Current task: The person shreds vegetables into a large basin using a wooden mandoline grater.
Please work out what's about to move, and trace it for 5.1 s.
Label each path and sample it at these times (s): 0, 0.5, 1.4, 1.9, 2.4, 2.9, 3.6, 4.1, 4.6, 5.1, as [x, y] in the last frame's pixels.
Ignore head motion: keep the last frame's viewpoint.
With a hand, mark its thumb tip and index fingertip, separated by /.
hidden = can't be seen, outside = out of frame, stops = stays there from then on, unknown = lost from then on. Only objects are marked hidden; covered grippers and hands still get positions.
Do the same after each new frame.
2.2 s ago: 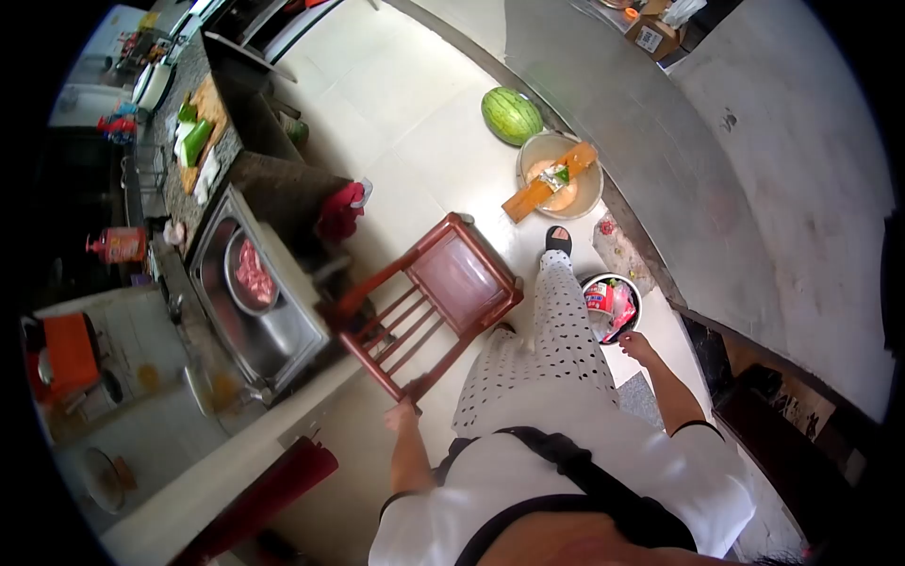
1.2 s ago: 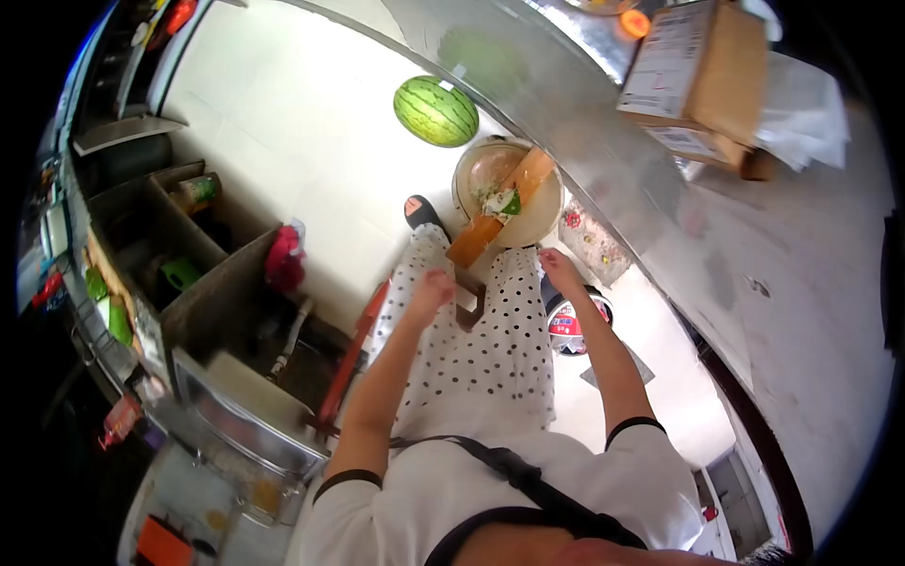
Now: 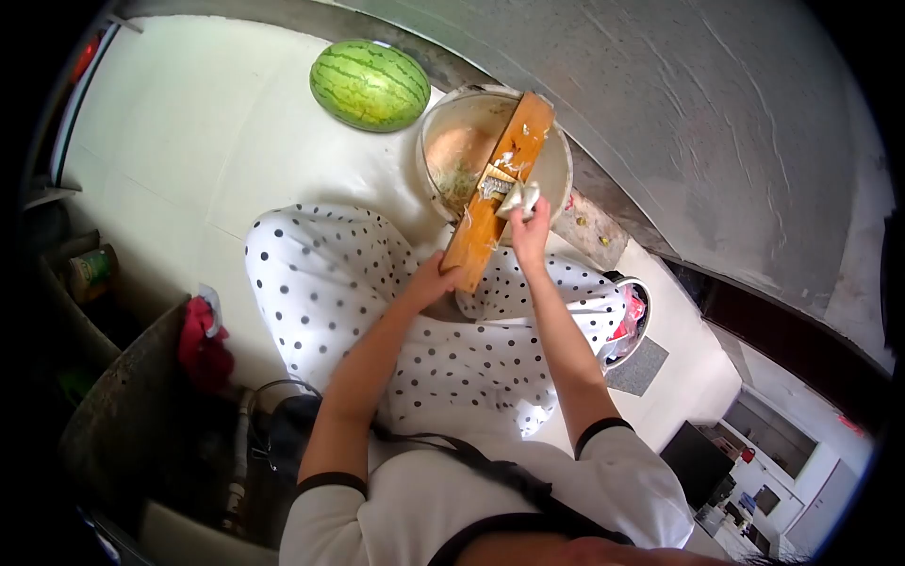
small green-and-white gourd piece: [519, 200] [483, 169] [501, 167] [498, 204] [491, 182] [530, 138] [545, 180] [514, 186] [495, 197] [509, 150]
left hand: [462, 272]/[454, 267] [458, 264]/[445, 268] [470, 257]/[458, 254] [476, 249]/[463, 244] [473, 257]/[460, 255] [471, 248]/[459, 243] [474, 251]/[462, 251] [473, 249]/[462, 248] [473, 251]/[460, 248] [472, 256]/[460, 256]
right hand: [516, 209]/[524, 197] [475, 177]/[481, 168] [494, 183]/[503, 174] [502, 199]/[508, 190] [491, 201]/[497, 192] [524, 151]/[527, 146] [551, 167]/[550, 166] [512, 184]/[523, 179] [485, 188]/[500, 196] [505, 145]/[517, 152]

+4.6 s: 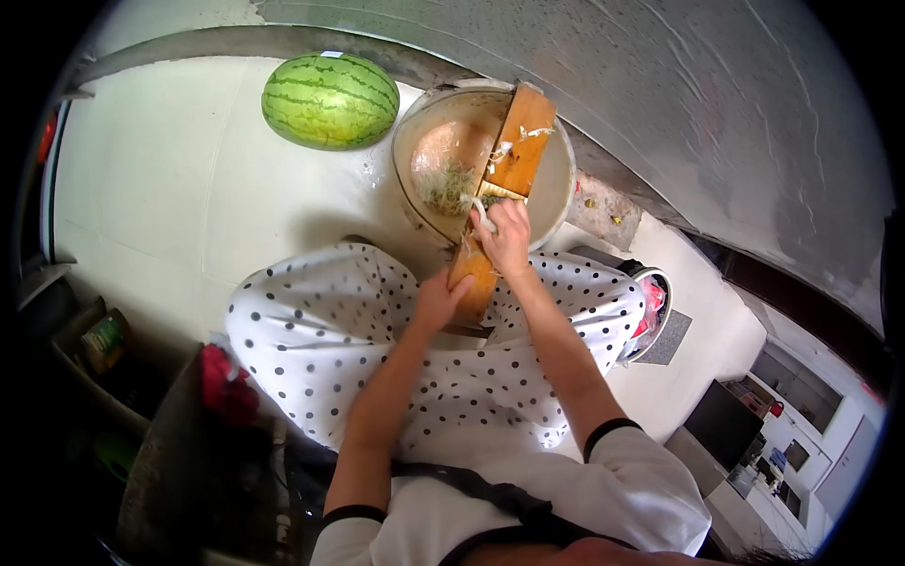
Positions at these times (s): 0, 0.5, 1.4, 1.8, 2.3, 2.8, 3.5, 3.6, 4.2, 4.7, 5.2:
small green-and-white gourd piece: [486, 214] [495, 155] [487, 180] [479, 204] [473, 198] [487, 201] [505, 200] [493, 208] [491, 222] [502, 228] [500, 235]
right hand: [472, 213]/[490, 220] [489, 155]/[504, 161] [479, 186]/[490, 186] [467, 207]/[484, 210] [462, 204]/[473, 204] [469, 209]/[478, 205] [486, 222]/[501, 191] [473, 222]/[495, 182] [463, 154]/[486, 131] [495, 237]/[499, 227] [485, 235]/[496, 237]

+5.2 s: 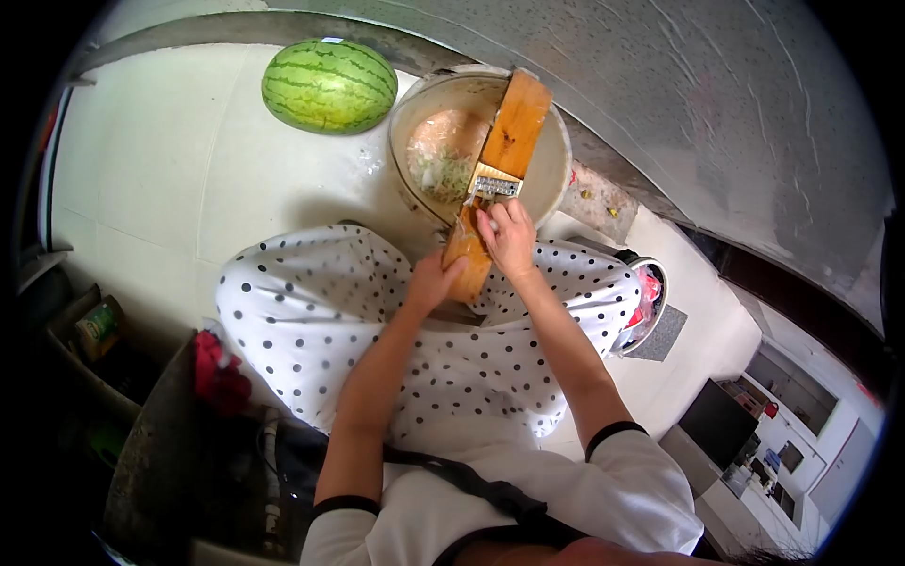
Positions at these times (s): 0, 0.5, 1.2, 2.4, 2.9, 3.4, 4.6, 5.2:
small green-and-white gourd piece: [495, 216] [499, 167] [513, 137] [490, 183] [499, 170] hidden hidden hidden
right hand: [480, 214]/[490, 216] [484, 163]/[493, 164] [497, 133]/[507, 138] [475, 180]/[487, 186] [488, 167]/[492, 165] [501, 166]/[522, 132] [498, 143]/[514, 119] [494, 149]/[511, 120]

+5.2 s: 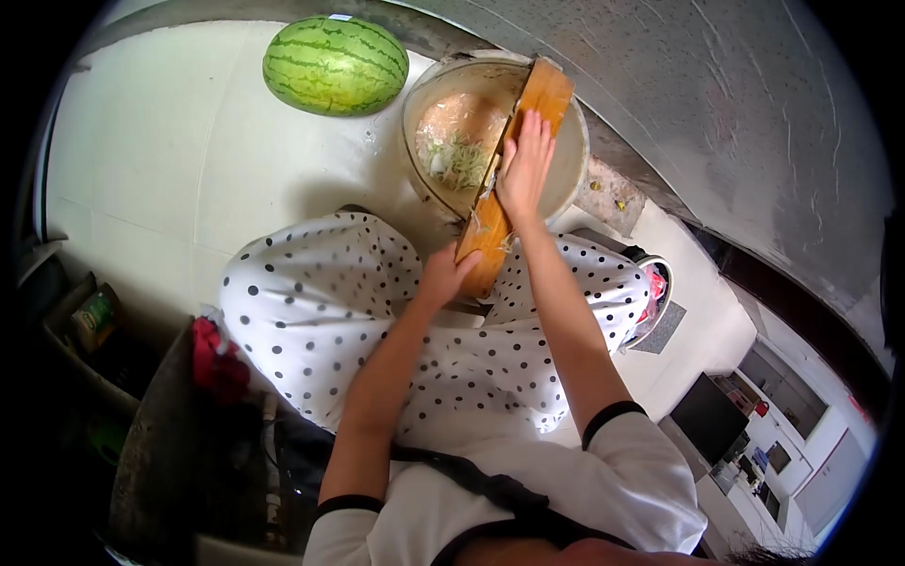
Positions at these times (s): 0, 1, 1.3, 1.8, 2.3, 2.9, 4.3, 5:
small green-and-white gourd piece: hidden hidden hidden [518, 167] [568, 172] [697, 253] hidden hidden
right hand: [514, 142]/[533, 113] [513, 125]/[533, 101] [517, 115]/[538, 90] [510, 164]/[523, 160] [570, 173]/[578, 163] [700, 260]/[707, 252] [498, 195]/[517, 158] [491, 135]/[495, 132]

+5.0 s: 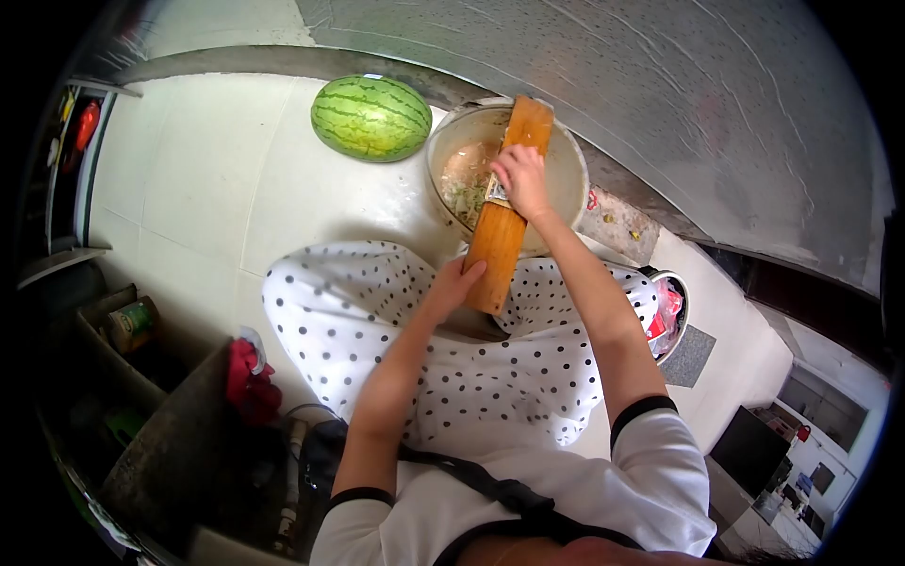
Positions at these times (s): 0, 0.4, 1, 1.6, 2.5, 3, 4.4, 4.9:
large green gourd chunk: hidden hidden hidden hidden hidden hidden [540, 254] [528, 238]
right hand: [495, 164]/[499, 161] [495, 206]/[498, 188] [551, 193]/[552, 183] [478, 197]/[476, 195] [532, 152]/[551, 154] [557, 206]/[570, 208] [548, 278]/[532, 261] [533, 262]/[547, 236]

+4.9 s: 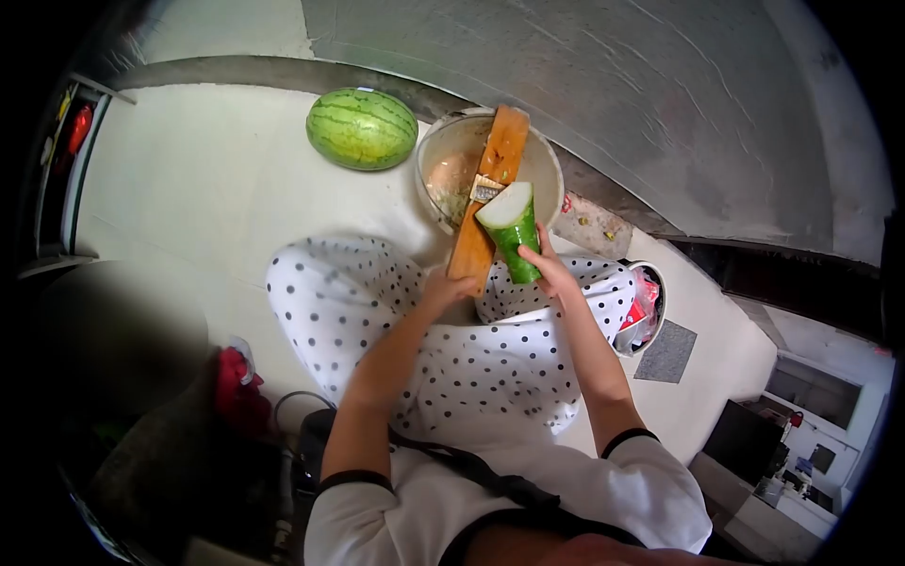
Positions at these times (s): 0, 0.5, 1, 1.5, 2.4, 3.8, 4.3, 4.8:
large green gourd chunk: [512, 229] [506, 217] [507, 206] [519, 164] [509, 171] [499, 176] [509, 145] [513, 159]
right hand: [518, 248]/[529, 228] [496, 251]/[535, 202] [496, 240]/[531, 190] [503, 198]/[536, 150] [496, 210]/[515, 157] [489, 212]/[503, 158] [496, 184]/[509, 133] [499, 199]/[516, 145]

